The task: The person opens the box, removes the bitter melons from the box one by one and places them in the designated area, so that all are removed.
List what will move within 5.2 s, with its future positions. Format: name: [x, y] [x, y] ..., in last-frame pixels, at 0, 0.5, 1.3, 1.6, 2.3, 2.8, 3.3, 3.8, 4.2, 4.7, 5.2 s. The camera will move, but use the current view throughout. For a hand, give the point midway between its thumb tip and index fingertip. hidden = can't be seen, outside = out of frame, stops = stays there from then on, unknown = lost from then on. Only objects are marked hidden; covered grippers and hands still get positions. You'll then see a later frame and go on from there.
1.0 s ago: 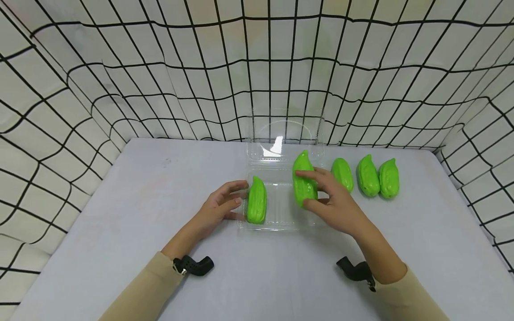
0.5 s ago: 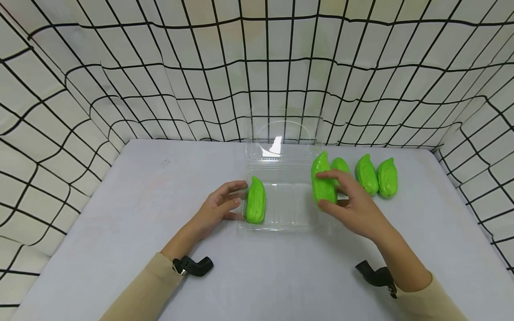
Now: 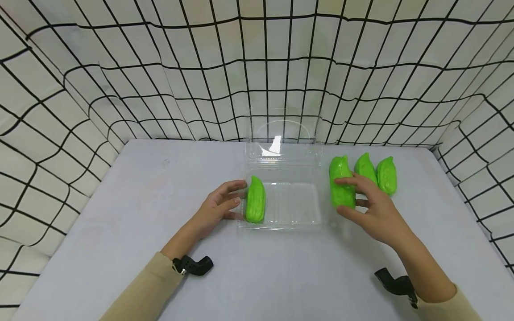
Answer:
green bitter melon: [342, 185] [353, 192] [356, 207] stops
right hand: [326, 195] [334, 199] [339, 206] [340, 208] [338, 198] [298, 190] [260, 191] [244, 197] [244, 201] [245, 198] [249, 191]

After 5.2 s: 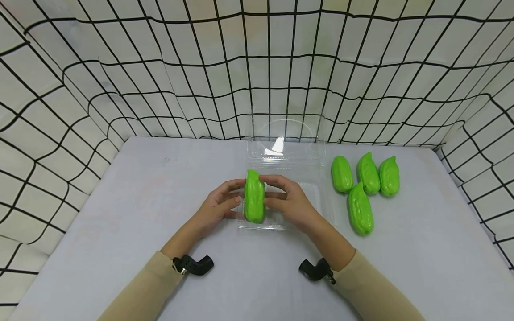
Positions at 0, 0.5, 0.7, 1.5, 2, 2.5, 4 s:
green bitter melon: [255, 197] [256, 198] [258, 195] [310, 186] [352, 187] [382, 195] [395, 216]
right hand: [251, 190] [245, 196] [246, 193] [293, 186] [334, 184] [361, 189] [371, 207]

